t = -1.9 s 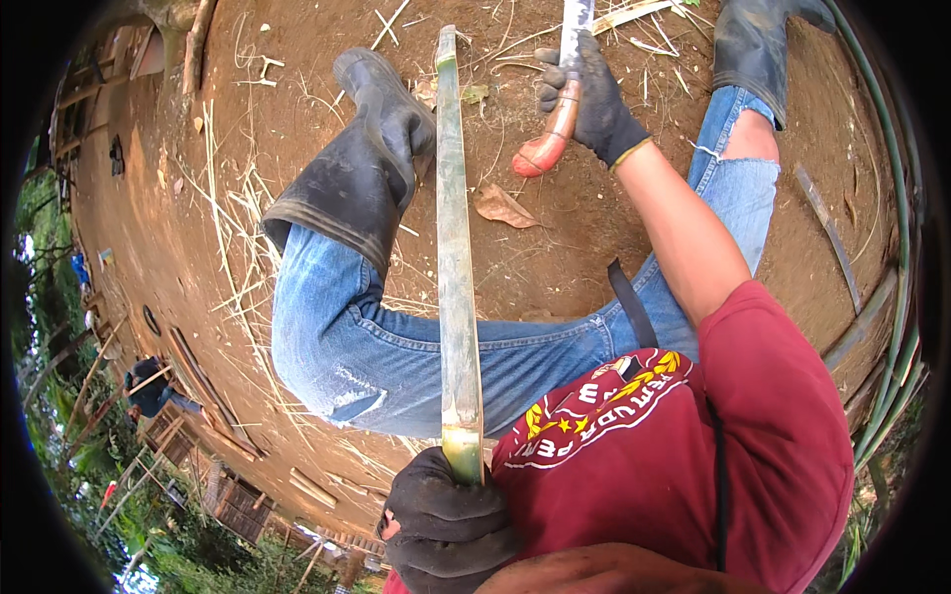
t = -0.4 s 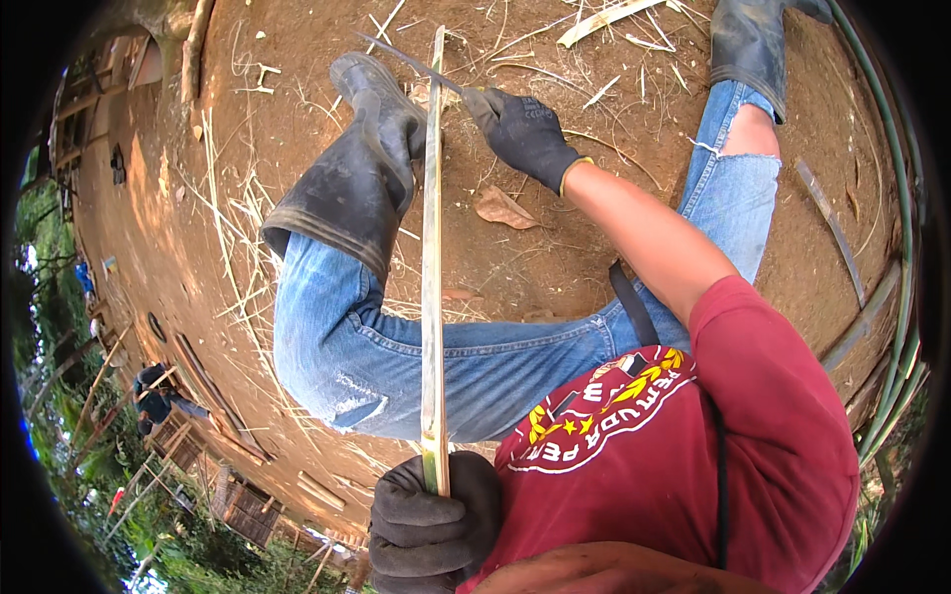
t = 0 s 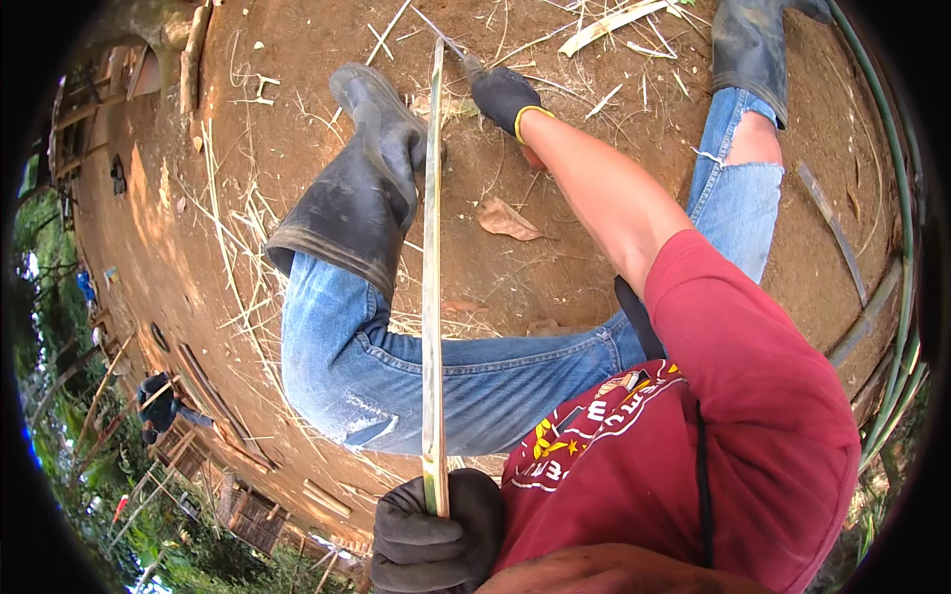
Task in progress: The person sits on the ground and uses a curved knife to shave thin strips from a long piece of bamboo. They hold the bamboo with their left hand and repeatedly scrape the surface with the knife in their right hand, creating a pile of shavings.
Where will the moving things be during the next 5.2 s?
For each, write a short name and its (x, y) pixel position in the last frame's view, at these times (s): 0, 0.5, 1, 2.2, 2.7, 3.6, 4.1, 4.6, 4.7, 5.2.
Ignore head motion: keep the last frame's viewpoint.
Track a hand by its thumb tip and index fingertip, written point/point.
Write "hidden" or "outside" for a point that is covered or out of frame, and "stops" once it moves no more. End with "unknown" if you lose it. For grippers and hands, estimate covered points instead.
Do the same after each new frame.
long split bamboo strip: (432, 267) (405, 283) (376, 235) (333, 244) (331, 232) stops
curved knife with reddish wooden handle: (473, 67) (452, 146) (458, 67) (472, 106) (449, 85) (419, 106) (434, 85) (421, 94) (418, 93) (448, 79)
left hand: (332, 555)/(362, 545) outside/(373, 590) outside/(322, 583) (248, 524)/(275, 521) (248, 522)/(268, 518) (237, 494)/(239, 491) (241, 492)/(241, 490) stops
right hand: (472, 59)/(489, 90) (464, 146)/(482, 146) (461, 71)/(483, 85) (475, 119)/(486, 118) (458, 88)/(484, 92) (428, 128)/(445, 106) (450, 102)/(474, 97) (431, 130)/(441, 104) (433, 118)/(448, 101) (453, 94)/(468, 87)

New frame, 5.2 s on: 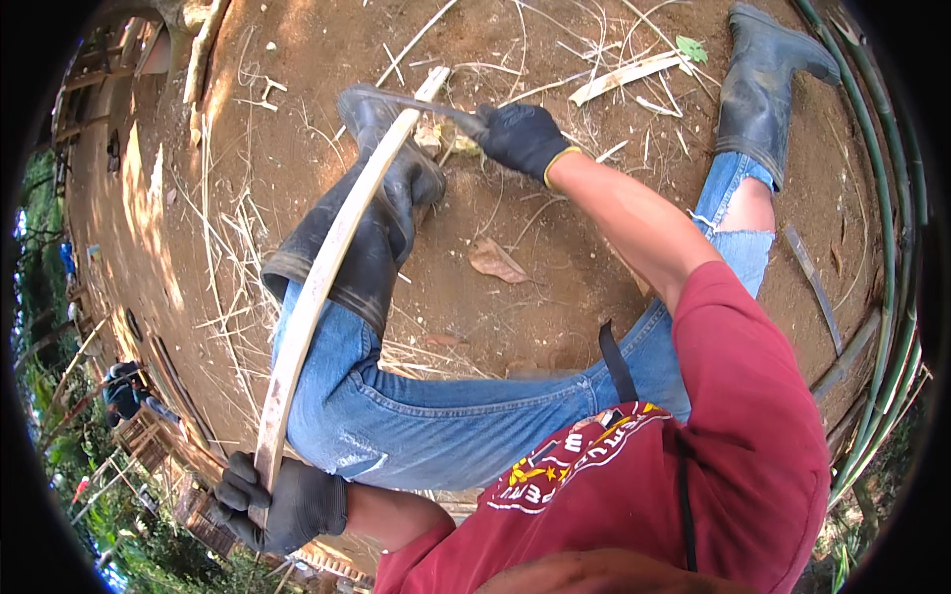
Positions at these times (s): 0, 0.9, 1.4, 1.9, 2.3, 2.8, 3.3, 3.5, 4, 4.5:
long split bamboo strip: (327, 261) (323, 265) (328, 262) (310, 261) (312, 316) (375, 350) (318, 298) (328, 322) (283, 414) (278, 538)
curved knife with reddish wooden handle: (461, 119) (493, 102) (500, 100) (602, 100) (650, 152) stops
left hand: (228, 512)/(222, 506) (224, 512)/(222, 503) (222, 506)/(219, 497) (188, 520)/(206, 522) unknown
right hand: (460, 130)/(474, 122) (490, 109)/(511, 116) (499, 102)/(523, 110) (571, 89)/(599, 69) (496, 165)/(504, 104) (463, 218)/(447, 210) (504, 139)/(515, 75) (424, 297)/(405, 228) (662, 38)/(624, 31) (343, 522)/(251, 468)

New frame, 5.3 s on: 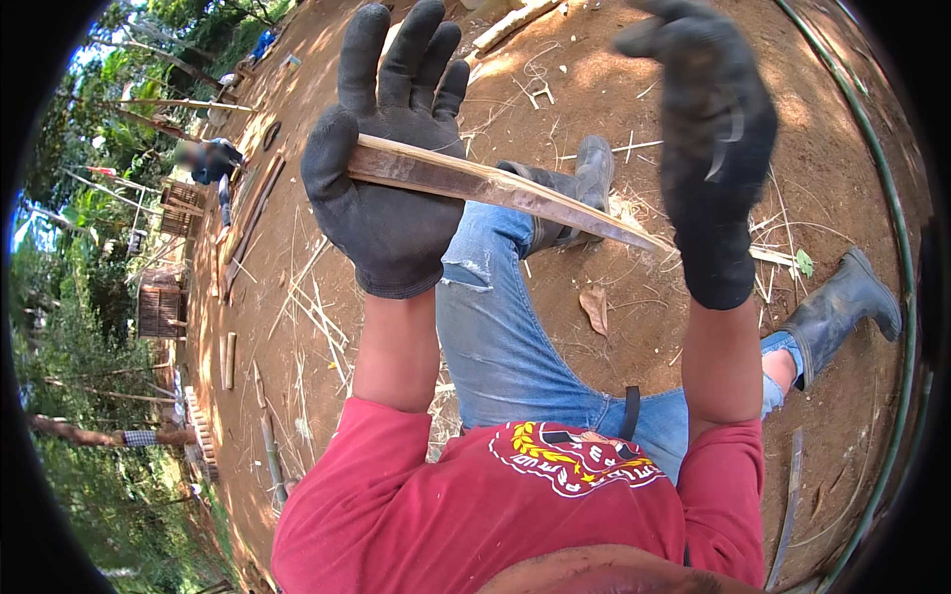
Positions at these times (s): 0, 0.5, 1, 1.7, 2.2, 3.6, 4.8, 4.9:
long split bamboo strip: (513, 193) (503, 197) (532, 191) (569, 215) (588, 233) (526, 173) (555, 176) (558, 180)
left hand: (323, 89)/(365, 4) (298, 111)/outside (305, 88)/(356, 121) (318, 86)/(334, 178) (311, 105)/(345, 235) (338, 66)/(364, 49) (335, 36)/(396, 41) (328, 46)/(386, 57)
right hand: (618, 56)/(628, 12) (544, 71)/(543, 44) (718, 240)/(734, 224) (588, 247)/(597, 226) (618, 258)/(626, 247) unknown

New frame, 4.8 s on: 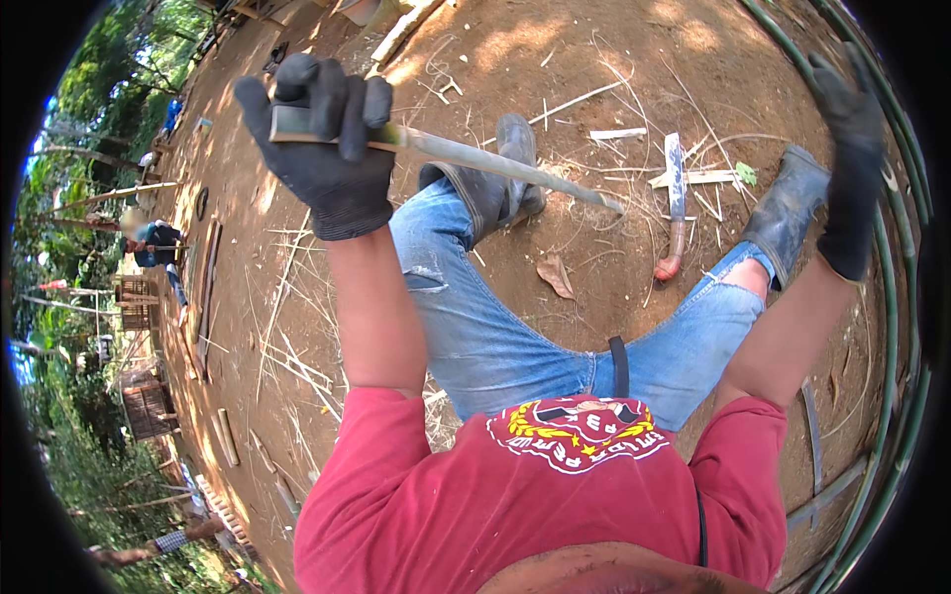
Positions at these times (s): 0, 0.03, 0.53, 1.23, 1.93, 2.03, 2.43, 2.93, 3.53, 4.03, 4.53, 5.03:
long split bamboo strip: (475, 159) (479, 162) (481, 174) (482, 188) (460, 184) (467, 177) (492, 172) (474, 175) (472, 172) (481, 161) (473, 159) (462, 166)
left hand: (240, 87)/(295, 76) (235, 98)/(289, 94) (233, 127)/(254, 141) (240, 145)/(247, 166) (216, 157)/(259, 154) (208, 154)/(256, 153) (222, 147)/(273, 157) (239, 144)/(273, 142) (257, 138)/(278, 138) (247, 145)/(275, 136) (277, 131)/(283, 130) (254, 153)/(286, 127)
right hand: (835, 86)/(833, 55) (793, 114)/(809, 81) (562, 248)/(596, 200) (631, 215)/(643, 206) (807, 205)/(839, 213) (798, 195)/(824, 195) (569, 195)/(577, 178) (621, 155)/(615, 157) (608, 147)/(593, 142) (566, 158)/(565, 157) (549, 187)/(552, 170) (654, 133)/(641, 128)

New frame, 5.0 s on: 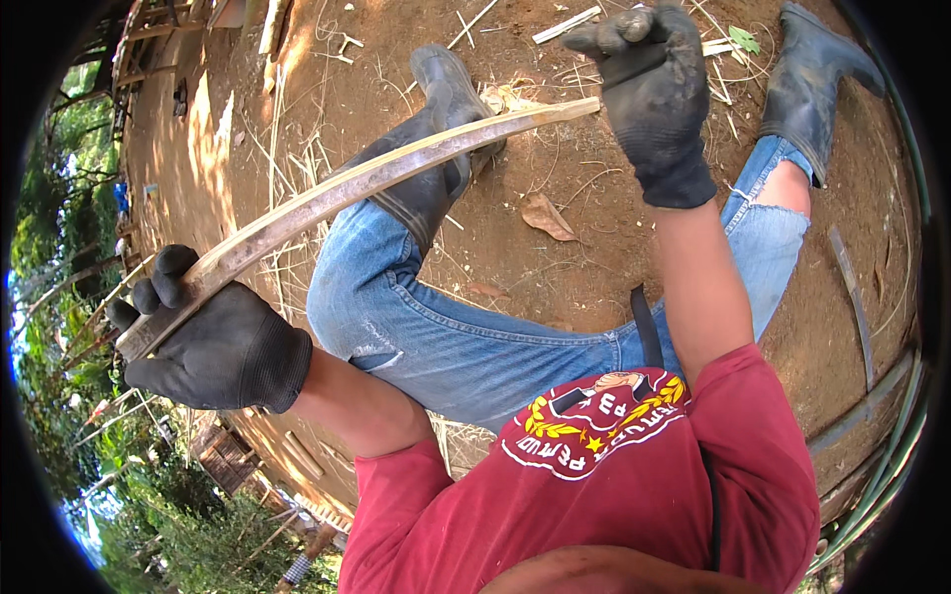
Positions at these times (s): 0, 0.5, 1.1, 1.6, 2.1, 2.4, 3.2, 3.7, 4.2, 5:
long split bamboo strip: (349, 187) (361, 182) (341, 198) (376, 172) (388, 173) (376, 178) (398, 187) (398, 176) stops
left hand: (122, 373)/(127, 313) (123, 367)/(127, 316) (123, 381)/(121, 344) (129, 358)/(134, 314) (131, 361)/(137, 330) (131, 352)/(136, 320) (135, 378)/(147, 354) (129, 363)/(153, 340) (149, 322)/(163, 312) (137, 343)/(152, 322)
right hand: (624, 25)/(596, 22) (481, 154)/(492, 131) (424, 139)/(426, 121) (607, 78)/(618, 66) (552, 100)/(553, 89) (761, 27)/(743, 21) (678, 68)/(701, 63) (600, 99)/(610, 97) (598, 102)/(602, 92) (601, 95)/(603, 89)

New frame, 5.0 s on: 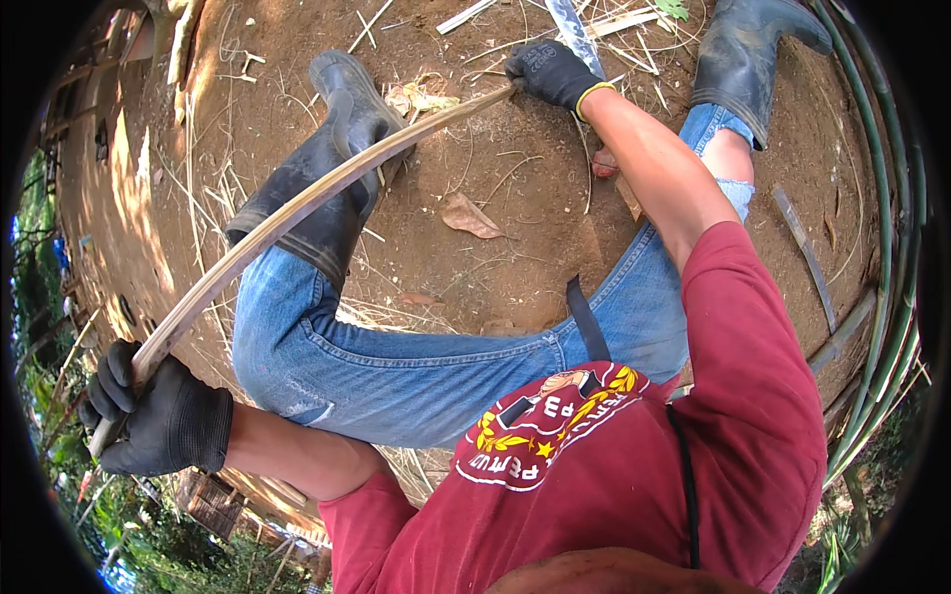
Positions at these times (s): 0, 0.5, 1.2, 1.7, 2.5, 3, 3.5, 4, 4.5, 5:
long split bamboo strip: (290, 215) (287, 215) (273, 221) (260, 227) (259, 221) (227, 239) (210, 234) (177, 278) (225, 230) (183, 530)
left hand: (93, 442)/(99, 420) (94, 425)/(96, 408) (100, 415)/(101, 392) (98, 415)/(93, 377) (96, 425)/(87, 383) (96, 427)/(92, 375) (90, 407)/(86, 364) (92, 400)/(90, 373) (87, 420)/(77, 383) unknown
right hand: (515, 77)/(517, 71) (522, 85)/(528, 70) (522, 22)/(531, 12) (475, 104)/(480, 94) (533, 37)/(548, 36) (475, 108)/(477, 99) (463, 58)/(468, 45) (256, 254)/(205, 210) (443, 107)/(429, 74) (519, 73)/(526, 77)

